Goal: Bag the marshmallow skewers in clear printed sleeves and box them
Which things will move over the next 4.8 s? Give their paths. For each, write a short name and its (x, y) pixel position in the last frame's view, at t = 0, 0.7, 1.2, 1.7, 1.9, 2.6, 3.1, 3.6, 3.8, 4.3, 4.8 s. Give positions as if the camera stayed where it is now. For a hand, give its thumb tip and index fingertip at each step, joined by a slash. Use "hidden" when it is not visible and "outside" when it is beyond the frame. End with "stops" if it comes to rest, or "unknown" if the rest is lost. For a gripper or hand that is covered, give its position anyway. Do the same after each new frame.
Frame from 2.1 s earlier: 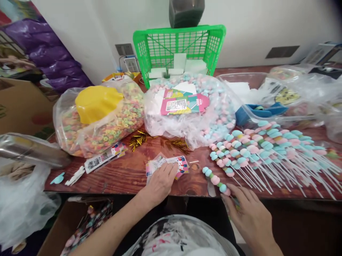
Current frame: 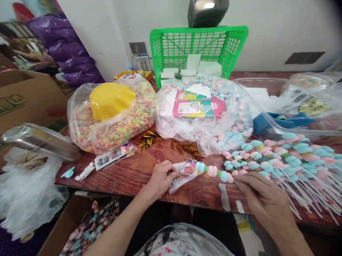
pastel marshmallow skewer: (215, 172) (196, 179) (195, 194) (204, 207) (211, 205) (216, 202) (208, 198) (201, 197) (201, 201) (203, 207) (202, 203)
clear printed sleeve: (181, 176) (180, 179) (186, 191) (196, 204) (200, 210) (199, 202) (194, 195) (190, 194) (189, 196) (194, 209) (189, 204)
left hand: (178, 172)/(177, 175) (176, 175)/(181, 170) (196, 199)/(193, 193) (200, 223)/(205, 208) (201, 224)/(212, 206) (206, 241)/(207, 175) (210, 223)/(201, 209) (203, 207)/(196, 199) (205, 212)/(193, 202) (205, 230)/(198, 209) (194, 219)/(193, 212)
right hand: (241, 182)/(236, 179) (220, 183)/(213, 183) (225, 198)/(215, 198) (235, 210)/(227, 214) (242, 201)/(236, 207) (247, 201)/(237, 205) (245, 207)/(236, 208) (234, 206)/(224, 207) (235, 216)/(223, 214) (233, 203)/(230, 211) (234, 202)/(224, 201)

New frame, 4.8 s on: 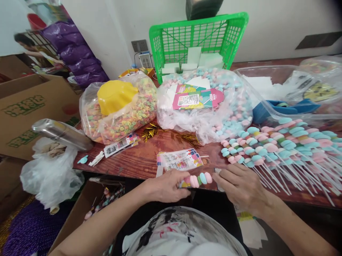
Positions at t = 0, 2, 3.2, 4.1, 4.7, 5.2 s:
pastel marshmallow skewer: (196, 181) (189, 185) (191, 185) (189, 182) (177, 198) (181, 188)
clear printed sleeve: (184, 183) (188, 186) (192, 184) (189, 184) (176, 199) (181, 188)
left hand: (188, 195)/(188, 189) (190, 191)/(186, 188) (202, 178)/(200, 187) (191, 166)/(192, 179) (192, 188)/(191, 192) (184, 192)/(183, 196)
right hand: (223, 179)/(215, 179) (204, 183)/(203, 192) (215, 176)/(210, 180) (197, 167)/(192, 165) (202, 178)/(184, 176) (187, 185)/(192, 197)

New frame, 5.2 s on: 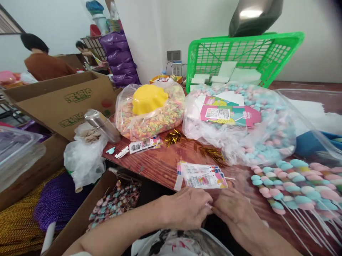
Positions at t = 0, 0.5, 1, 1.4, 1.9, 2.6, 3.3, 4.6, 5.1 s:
pastel marshmallow skewer: (207, 206) (170, 189) (167, 182) (175, 171) (173, 177) (170, 182) (200, 188) (213, 221) (236, 160)
clear printed sleeve: (207, 206) (169, 191) (167, 183) (175, 172) (173, 179) (170, 184) (200, 188) (213, 221) (236, 160)
gold twist tie: hidden hidden hidden hidden hidden hidden (204, 171) hidden (228, 167)
left hand: (211, 212)/(208, 215) (182, 177)/(180, 185) (176, 169)/(174, 176) (181, 156)/(181, 159) (178, 161)/(178, 164) (177, 168)/(176, 173) (213, 178)/(212, 184) (235, 248)/(229, 235) (226, 172)/(230, 165)
right hand: (215, 205)/(219, 220) (202, 150)/(202, 152) (205, 146)/(204, 149) (206, 151)/(204, 155) (204, 157)/(204, 154) (203, 152)/(199, 154) (216, 180)/(204, 171) (238, 237)/(231, 236) (234, 169)/(227, 173)

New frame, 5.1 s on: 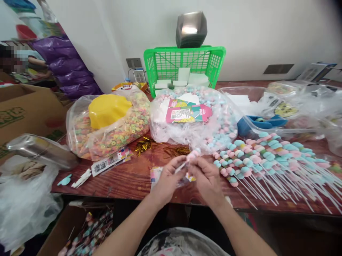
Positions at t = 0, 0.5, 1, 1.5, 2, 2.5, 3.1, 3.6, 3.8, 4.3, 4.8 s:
pastel marshmallow skewer: (192, 156) (171, 168) hidden hidden hidden hidden hidden hidden hidden hidden hidden
clear printed sleeve: (192, 156) (171, 168) hidden hidden hidden hidden hidden hidden hidden hidden hidden
gold twist tie: (188, 164) (161, 190) hidden hidden hidden hidden hidden hidden hidden hidden hidden
pastel marshmallow skewer: hidden hidden hidden hidden hidden (222, 172) (225, 177) (228, 182) (222, 173) (210, 185) (202, 182)
clear printed sleeve: hidden hidden (177, 174) (177, 174) (177, 174) (177, 174) (179, 173) (180, 175) (181, 175) (177, 178) (179, 181)
left hand: (187, 169)/(189, 161) (166, 195)/(170, 171) (127, 213)/(132, 203) (180, 182)/(184, 182) (179, 181)/(181, 183) (177, 175)/(177, 180) (176, 176)/(178, 179) (178, 179)/(178, 181) (178, 179)/(178, 181) (178, 180)/(179, 182) (177, 182)/(179, 186)
right hand: (192, 164)/(188, 170) (160, 193)/(161, 202) (244, 184)/(244, 181) (269, 173)/(270, 169) (272, 169)/(269, 173) (249, 186)/(244, 184) (241, 176)/(238, 181) (254, 179)/(251, 188) (249, 184)/(245, 184) (235, 199)/(230, 198) (228, 188)/(222, 188)

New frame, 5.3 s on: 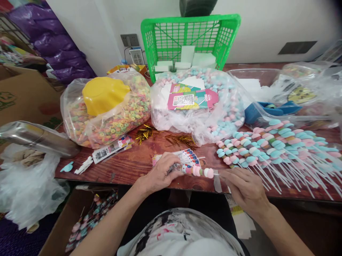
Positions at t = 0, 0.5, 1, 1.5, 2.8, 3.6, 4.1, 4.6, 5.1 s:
pastel marshmallow skewer: (196, 171) (195, 177) (193, 171) (192, 181) (183, 181) (172, 209) (178, 168) (148, 173) (165, 170)
clear printed sleeve: (176, 169) (183, 175) (188, 169) (192, 181) (182, 183) (170, 211) (176, 169) (145, 174) (163, 170)
left hand: (183, 174)/(185, 166) (192, 188)/(187, 181) (181, 170)/(184, 169) (204, 202)/(199, 191) (184, 164)/(188, 174) (196, 202)/(187, 212) (179, 170)/(181, 177) (153, 159)/(155, 169) (171, 159)/(167, 171)
right hand: (229, 178)/(218, 176) (232, 189)/(220, 186) (226, 176)/(217, 178) (213, 184)/(204, 187) (190, 165)/(185, 163) (197, 191)/(189, 194) (200, 171)/(192, 169) (170, 143)/(170, 147) (176, 163)/(163, 161)

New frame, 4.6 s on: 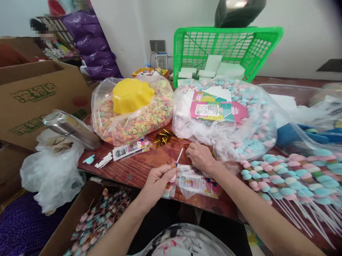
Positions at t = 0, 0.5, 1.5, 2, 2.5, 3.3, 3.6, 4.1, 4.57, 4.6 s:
pastel marshmallow skewer: (170, 183) (190, 184) (208, 225) outside (183, 199) (206, 240) (185, 211) (110, 227) hidden hidden
clear printed sleeve: (169, 185) (190, 184) (208, 225) outside (183, 199) (206, 244) (185, 211) (110, 227) hidden hidden
gold twist tie: hidden (192, 168) (224, 210) hidden hidden (207, 194) (190, 200) (121, 226) hidden hidden
left hand: (177, 169)/(176, 180) (197, 174)/(190, 185) (236, 228)/(224, 232) outside (184, 207)/(195, 187) (204, 205)/(207, 177) (199, 219)/(195, 216) (110, 233)/(120, 221) (210, 194)/(212, 189) (209, 191)/(212, 187)
right hand: (189, 152)/(189, 156) (202, 178)/(188, 174) (234, 223)/(230, 231) outside (189, 212)/(189, 211) (216, 199)/(212, 205) (199, 203)/(197, 209) (208, 212)/(200, 209) (270, 210)/(270, 206) (269, 210)/(270, 206)

